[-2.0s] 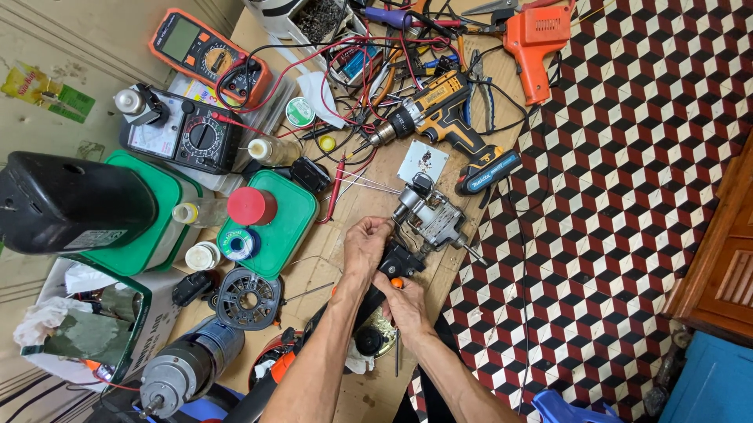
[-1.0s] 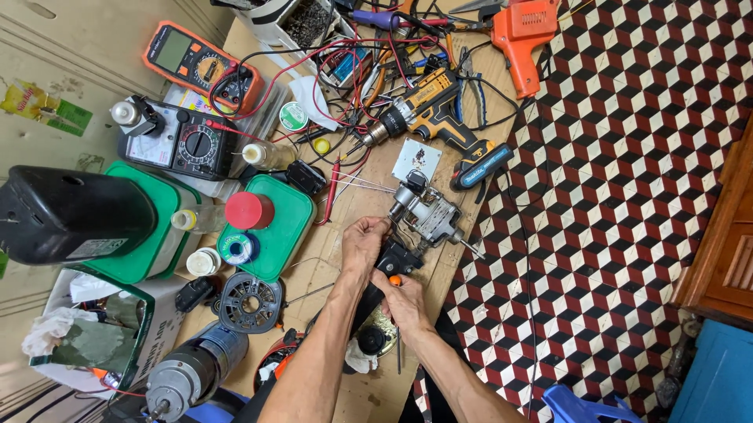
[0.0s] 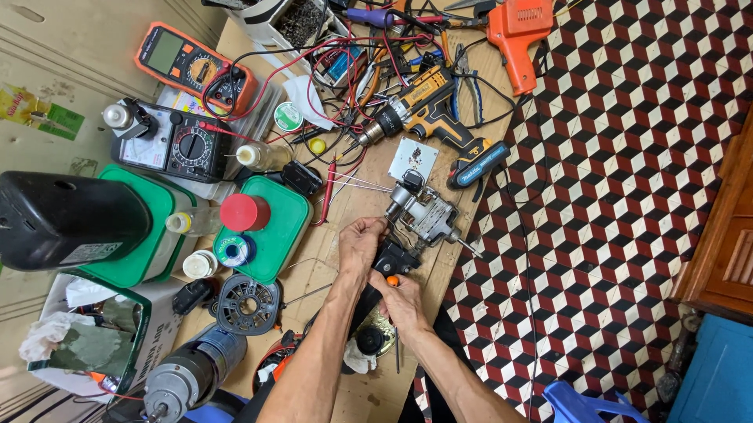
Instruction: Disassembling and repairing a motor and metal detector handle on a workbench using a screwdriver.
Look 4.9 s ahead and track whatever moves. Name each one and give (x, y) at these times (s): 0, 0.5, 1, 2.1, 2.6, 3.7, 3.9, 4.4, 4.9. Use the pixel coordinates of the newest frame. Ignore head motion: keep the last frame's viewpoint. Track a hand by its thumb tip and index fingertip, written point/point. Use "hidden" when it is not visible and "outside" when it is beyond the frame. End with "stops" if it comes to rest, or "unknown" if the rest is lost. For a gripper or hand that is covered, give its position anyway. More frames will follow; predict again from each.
orange-handled screwdriver: (395, 323) (396, 323) (397, 324) (394, 321) (393, 320) (394, 319) (394, 319) (425, 329) (436, 270)
right hand: (370, 273)/(382, 292) (371, 272)/(381, 291) (371, 273)/(381, 294) (372, 274)/(379, 291) (370, 274)/(379, 293) (371, 273)/(377, 288) (369, 274)/(377, 291) (381, 292)/(390, 288) (393, 246)/(401, 239)

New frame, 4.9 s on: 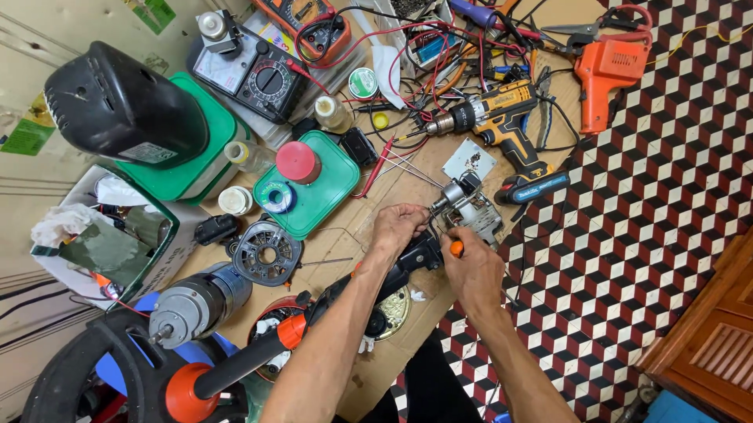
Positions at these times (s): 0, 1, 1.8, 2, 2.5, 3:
left hand: (425, 213)/(426, 214) (432, 216)/(429, 213) (427, 214)/(426, 200) (430, 215)/(426, 199) (432, 214)/(431, 196) (429, 213)/(428, 212)

